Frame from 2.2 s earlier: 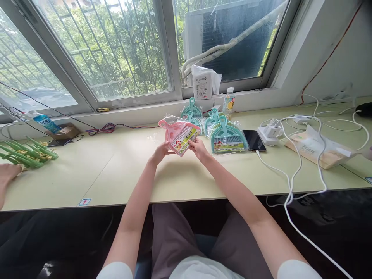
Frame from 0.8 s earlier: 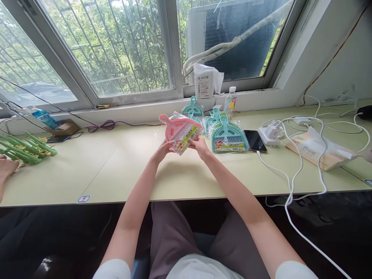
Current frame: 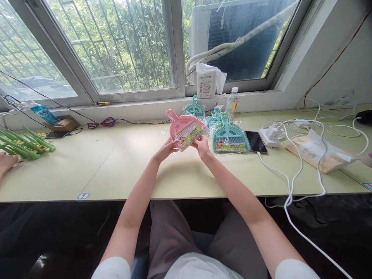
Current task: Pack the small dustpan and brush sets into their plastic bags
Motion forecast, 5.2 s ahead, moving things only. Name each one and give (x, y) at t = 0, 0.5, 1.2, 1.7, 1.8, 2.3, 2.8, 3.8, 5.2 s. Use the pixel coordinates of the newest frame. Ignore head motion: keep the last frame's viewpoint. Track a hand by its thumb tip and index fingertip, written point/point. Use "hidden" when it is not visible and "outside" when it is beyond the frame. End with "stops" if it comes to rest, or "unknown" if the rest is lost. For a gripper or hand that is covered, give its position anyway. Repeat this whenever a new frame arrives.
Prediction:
pink dustpan and brush set in bag: (187, 130) (185, 132) (184, 132) (183, 132) (182, 132) (184, 132) (181, 132) (180, 136) (183, 131)
left hand: (178, 141)/(180, 137) (180, 144)/(182, 140) (180, 145)/(182, 138) (176, 144)/(176, 131) (175, 143)/(175, 131) (178, 145)/(177, 132) (175, 144)/(176, 130) (172, 145)/(177, 141) (174, 142)/(172, 135)

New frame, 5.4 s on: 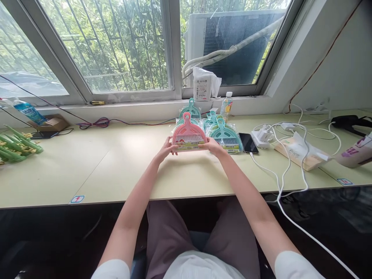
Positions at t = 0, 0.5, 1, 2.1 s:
pink dustpan and brush set in bag: (189, 136) (242, 151) hidden (227, 141)
left hand: (179, 146)/(177, 138) (214, 167)/(215, 154) (209, 148)/(209, 149) (214, 145)/(208, 140)
right hand: (198, 146)/(197, 139) (250, 163)/(250, 155) unknown

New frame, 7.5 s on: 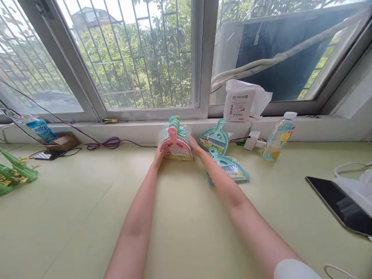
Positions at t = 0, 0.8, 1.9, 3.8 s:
teal dustpan: (227, 168) (219, 179) (223, 189) (250, 166)
teal hand brush: (226, 166) (218, 176) (219, 186) (244, 162)
clear plastic bag: (228, 170) (217, 180) (220, 191) (174, 168)
colorful paper label card: (232, 176) (222, 188) (228, 201) (266, 177)
left hand: (167, 144)/(169, 140) (175, 154)/(174, 145) (212, 183)/(209, 186) (160, 183)/(149, 175)
right hand: (190, 132)/(186, 133) (228, 171)/(228, 164) (232, 183)/(229, 179) (267, 180)/(270, 172)

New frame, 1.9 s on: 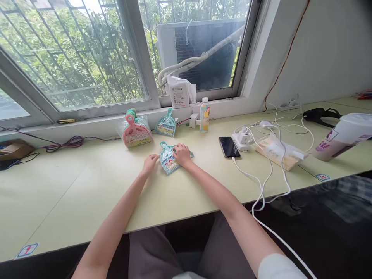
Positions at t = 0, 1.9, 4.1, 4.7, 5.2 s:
teal dustpan: (172, 158) (185, 139) (174, 158) stops
teal hand brush: (170, 157) (183, 139) (169, 159) stops
clear plastic bag: (169, 160) (133, 151) (129, 161) stops
colorful paper label card: (174, 164) (191, 143) (194, 156) stops
left hand: (160, 154)/(160, 157) (122, 163)/(112, 159) (162, 153)/(165, 151) stops
right hand: (174, 151)/(173, 150) (189, 144)/(192, 139) unknown

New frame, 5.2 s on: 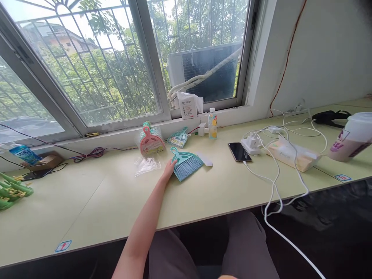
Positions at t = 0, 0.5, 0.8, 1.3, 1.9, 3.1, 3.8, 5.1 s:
teal dustpan: (187, 164) (184, 164) (183, 164) (183, 164) (184, 163) (186, 168) (185, 169) (192, 175)
teal hand brush: (186, 164) (186, 164) (186, 164) (186, 164) (186, 164) (192, 165) (210, 164) (192, 174)
colorful paper label card: (206, 160) (206, 164) (205, 166) (207, 158) (207, 152) (209, 150) stops

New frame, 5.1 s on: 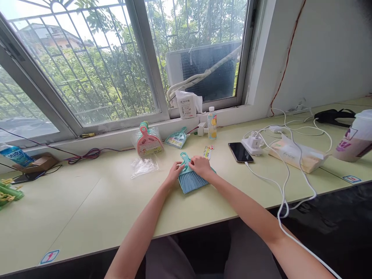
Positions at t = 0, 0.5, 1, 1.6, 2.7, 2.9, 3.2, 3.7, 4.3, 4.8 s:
teal dustpan: (191, 177) (195, 179) (194, 179) (191, 172) (178, 160) (178, 161) (179, 161) (182, 161) (188, 162) (186, 162)
teal hand brush: (191, 176) (192, 177) (192, 178) (191, 170) (177, 159) (177, 159) (178, 160) (182, 160) (186, 159) (185, 160)
colorful paper label card: (208, 152) (208, 152) (208, 152) (208, 152) (188, 161) (188, 161) (187, 163) (199, 154) (184, 170) (184, 171)
left hand: (184, 164)/(184, 163) (187, 167)/(189, 168) (187, 168)/(187, 170) (183, 166)/(184, 169) (177, 162)/(176, 160) (178, 164)/(176, 161) (178, 165)/(176, 161) (176, 161)/(175, 160) (180, 162)/(181, 161) (183, 166)/(181, 161)
right hand: (189, 162)/(191, 166) (188, 164)/(194, 168) (187, 166)/(196, 166) (198, 151)/(195, 155) (180, 172)/(176, 164) (181, 170)/(177, 165) (188, 162)/(189, 155) (206, 151)/(204, 150) (186, 164)/(177, 162) (186, 163)/(182, 153)

